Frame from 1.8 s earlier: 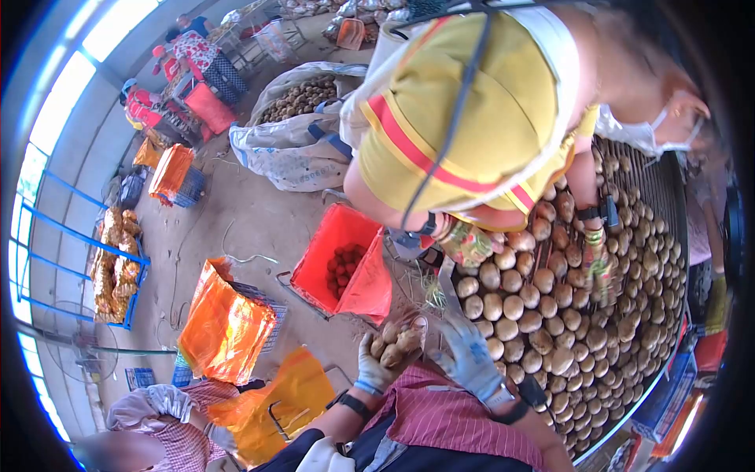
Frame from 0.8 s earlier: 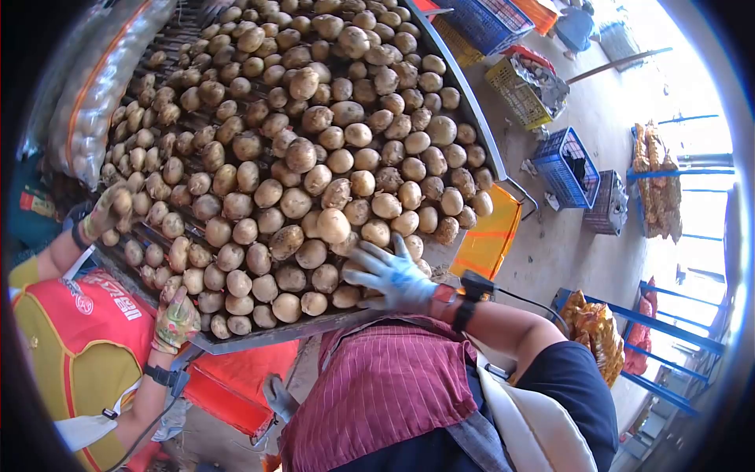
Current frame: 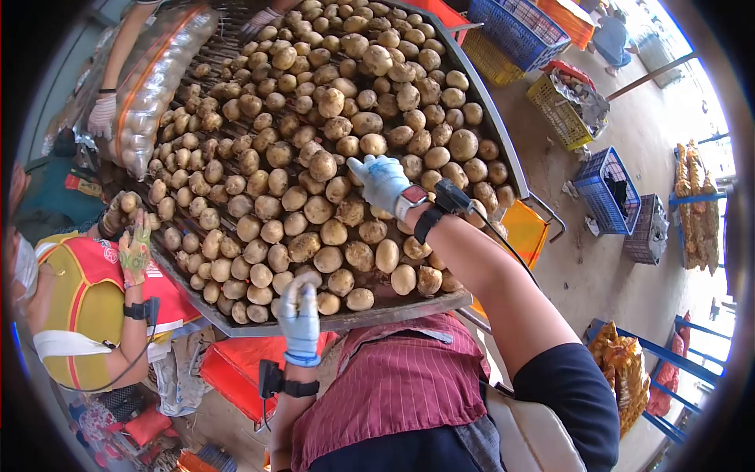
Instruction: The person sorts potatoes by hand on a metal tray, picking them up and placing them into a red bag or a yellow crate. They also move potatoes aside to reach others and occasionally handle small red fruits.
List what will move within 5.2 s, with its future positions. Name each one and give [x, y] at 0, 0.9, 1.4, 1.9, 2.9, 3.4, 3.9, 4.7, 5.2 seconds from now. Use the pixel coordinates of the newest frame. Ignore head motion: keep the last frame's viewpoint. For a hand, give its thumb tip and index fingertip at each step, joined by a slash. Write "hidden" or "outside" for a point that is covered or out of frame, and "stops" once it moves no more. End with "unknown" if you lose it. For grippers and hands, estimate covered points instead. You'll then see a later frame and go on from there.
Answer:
handful of brown potatoes: hidden [255, 388] [258, 336] [273, 332] [288, 336] [319, 313] [296, 322] [294, 323] [323, 318]
left hand: [306, 286]/[309, 277] [229, 384]/[241, 371] [239, 342]/[245, 322] [253, 316]/[263, 311] [266, 327]/[283, 318] [298, 293]/[316, 290] [270, 310]/[290, 302] [265, 309]/[286, 300] [299, 293]/[317, 281]
right hand: [366, 185]/[354, 163] [343, 273]/[336, 264] [276, 249]/[280, 235] [421, 178]/[423, 166] [414, 291]/[412, 252] [404, 223]/[405, 203] [451, 149]/[458, 150] [477, 143]/[466, 143] [370, 205]/[374, 204]

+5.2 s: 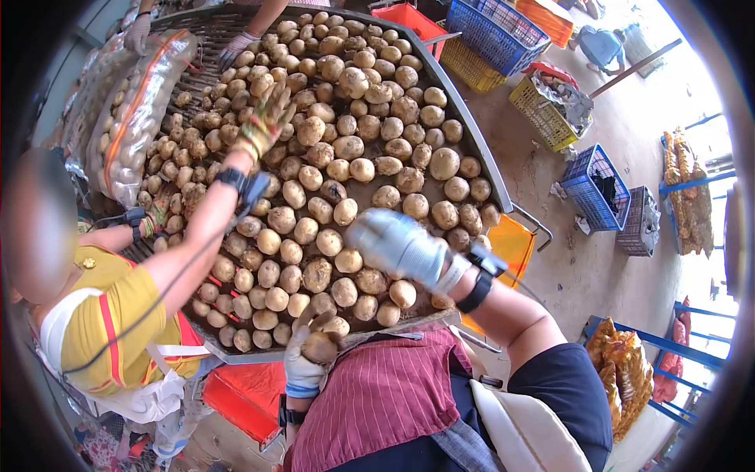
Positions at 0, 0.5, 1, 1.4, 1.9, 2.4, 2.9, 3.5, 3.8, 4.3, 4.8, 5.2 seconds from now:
handful of brown potatoes: [319, 347] [256, 405] [270, 373] [303, 354] [314, 334] [301, 339] [299, 341] [249, 412] [250, 409] [307, 401] hidden hidden
left hand: [294, 326]/[310, 312] [238, 397]/[242, 385] [241, 359]/[259, 351] [278, 333]/[297, 331] [287, 310]/[303, 295] [275, 320]/[295, 305] [276, 325]/[292, 311] [235, 411]/[235, 395] [234, 419]/[236, 403] [303, 412]/[287, 405] [187, 448]/[185, 437] [215, 397]/[215, 391]
right hand: [355, 242]/[359, 238] [399, 205]/[402, 188] [401, 152]/[409, 142] [365, 214]/[366, 205] [323, 248]/[322, 235] [364, 185]/[365, 178] [344, 146]/[352, 133] [279, 338]/[268, 322] [257, 272]/[252, 256] [259, 403]/[250, 392] [255, 369]/[233, 355] [307, 247]/[294, 219]

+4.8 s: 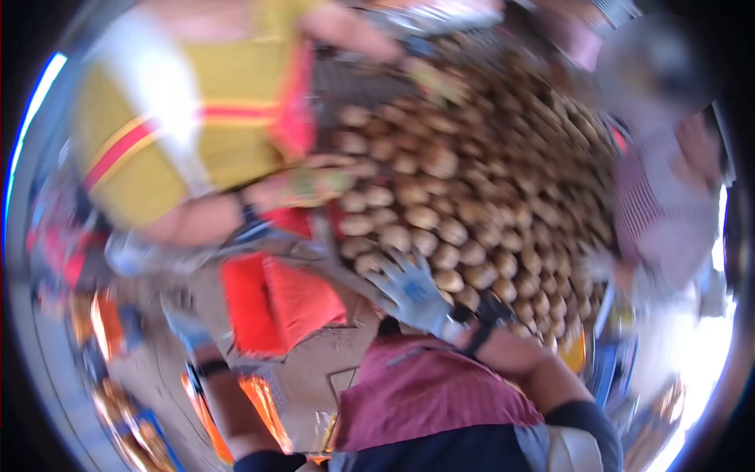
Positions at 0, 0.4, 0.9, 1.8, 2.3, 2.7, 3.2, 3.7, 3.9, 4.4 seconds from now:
left hand: [166, 298]/[172, 285] [279, 284]/[280, 278] [371, 237]/[354, 209] [397, 255]/[389, 239] [387, 250]/[379, 243] [387, 249]/[379, 243] [387, 252]/[382, 247] [385, 253]/[381, 249] [385, 255]/[380, 250] [407, 264]/[405, 254]
right hand: [380, 299]/[371, 269] [499, 245]/[510, 220] [540, 276]/[549, 253] [570, 302]/[573, 300] [547, 285]/[561, 270] [566, 207]/[573, 201] [529, 289]/[536, 270] [554, 173]/[563, 164] [518, 193]/[536, 175] [498, 287]/[503, 266]

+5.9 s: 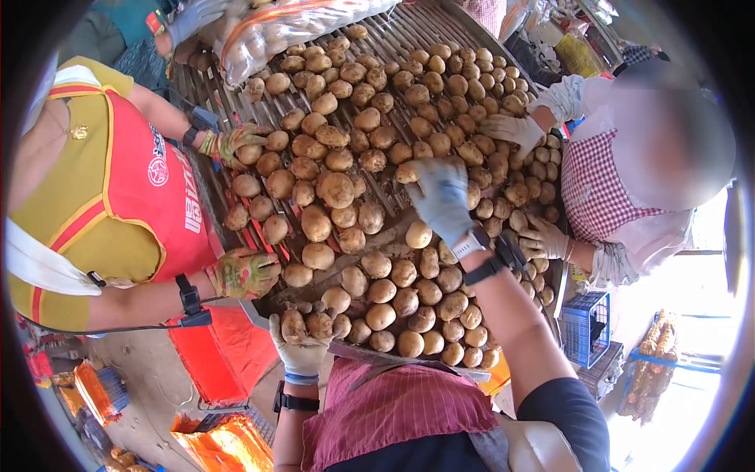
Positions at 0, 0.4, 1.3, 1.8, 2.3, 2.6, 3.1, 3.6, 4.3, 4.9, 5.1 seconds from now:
pair of blemished potatoes: [307, 326] [308, 324] [312, 303] [312, 303] [317, 304] [313, 304] [315, 302] [314, 285] hidden hidden hidden
left hand: [269, 316]/[304, 306] [271, 316]/[305, 307] [276, 297]/[303, 278] [277, 298]/[302, 282] [280, 299]/[305, 282] [276, 302]/[299, 283] [279, 298]/[302, 280] [285, 281]/[303, 262] [95, 392]/[96, 377] [248, 352]/[256, 347] [276, 327]/[267, 314]
right hand: [415, 186]/[420, 164] [397, 182]/[380, 155] [400, 197]/[382, 174] [397, 193]/[390, 170] [396, 198]/[385, 176] [396, 198]/[390, 174] [398, 197]/[395, 173] [331, 307]/[296, 269] [341, 324]/[323, 294] [446, 312]/[451, 285] [494, 308]/[498, 287]

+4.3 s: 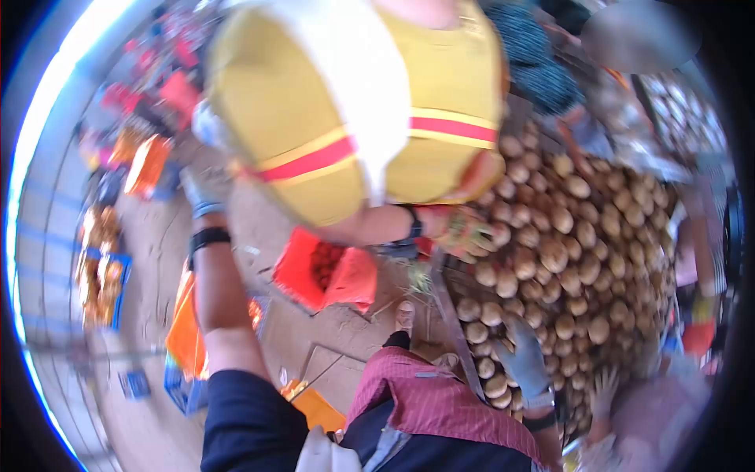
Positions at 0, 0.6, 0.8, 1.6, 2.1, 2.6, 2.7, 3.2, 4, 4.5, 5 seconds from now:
handful of muddy potatoes: hidden hidden hidden hidden [533, 374] [508, 375] [505, 374] [497, 378] [508, 361] [443, 344] [379, 324]
rough brown potato: hidden hidden hidden hidden hidden hidden hidden hidden [557, 353] [511, 359] [449, 359]
left hand: [191, 172]/[207, 163] [397, 293]/[400, 294] [445, 300]/[448, 286] [540, 362]/[548, 345] [535, 370]/[542, 359] [521, 355]/[517, 362] [514, 355]/[512, 362] [507, 361]/[505, 365] [519, 337]/[529, 337] [514, 347]/[518, 320] [347, 298]/[374, 296]
right hand: [495, 342]/[505, 314] [522, 390]/[542, 376] [540, 414]/[554, 404] [539, 421]/[536, 430] [593, 326]/[592, 321] [580, 311]/[595, 303] [575, 313]/[586, 305] [560, 324]/[576, 313] [534, 367]/[549, 343] [502, 369]/[521, 348] [439, 344]/[422, 334]

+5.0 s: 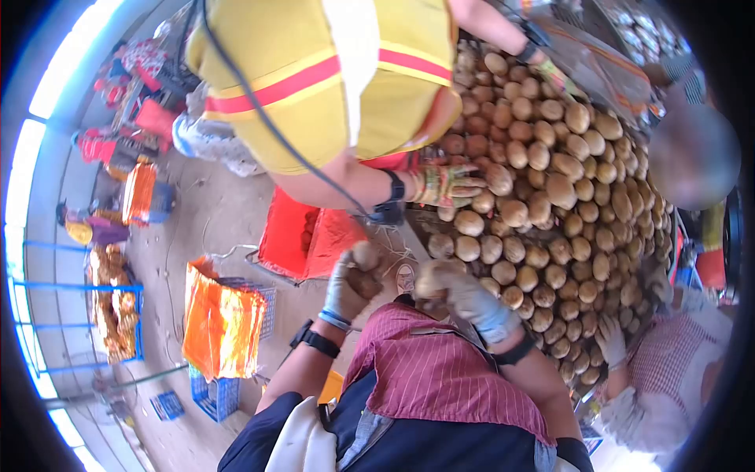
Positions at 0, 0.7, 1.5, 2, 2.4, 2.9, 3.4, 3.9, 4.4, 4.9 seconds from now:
left hand: [327, 246]/[354, 243] [223, 175]/[241, 167] [492, 254]/[491, 248] [485, 266]/[486, 258] [476, 270]/[481, 261] [472, 271]/[476, 262] [472, 270]/[477, 262] [463, 268]/[469, 261] [463, 262]/[468, 257] [508, 297]/[513, 285]
right hand: [415, 268]/[400, 265] [453, 274]/[462, 248] [551, 240]/[559, 224] [529, 210]/[537, 193] [538, 301]/[552, 295] [573, 337]/[574, 342] [558, 236]/[575, 213] [555, 340]/[565, 329] [588, 303]/[599, 301] [531, 334]/[544, 317]

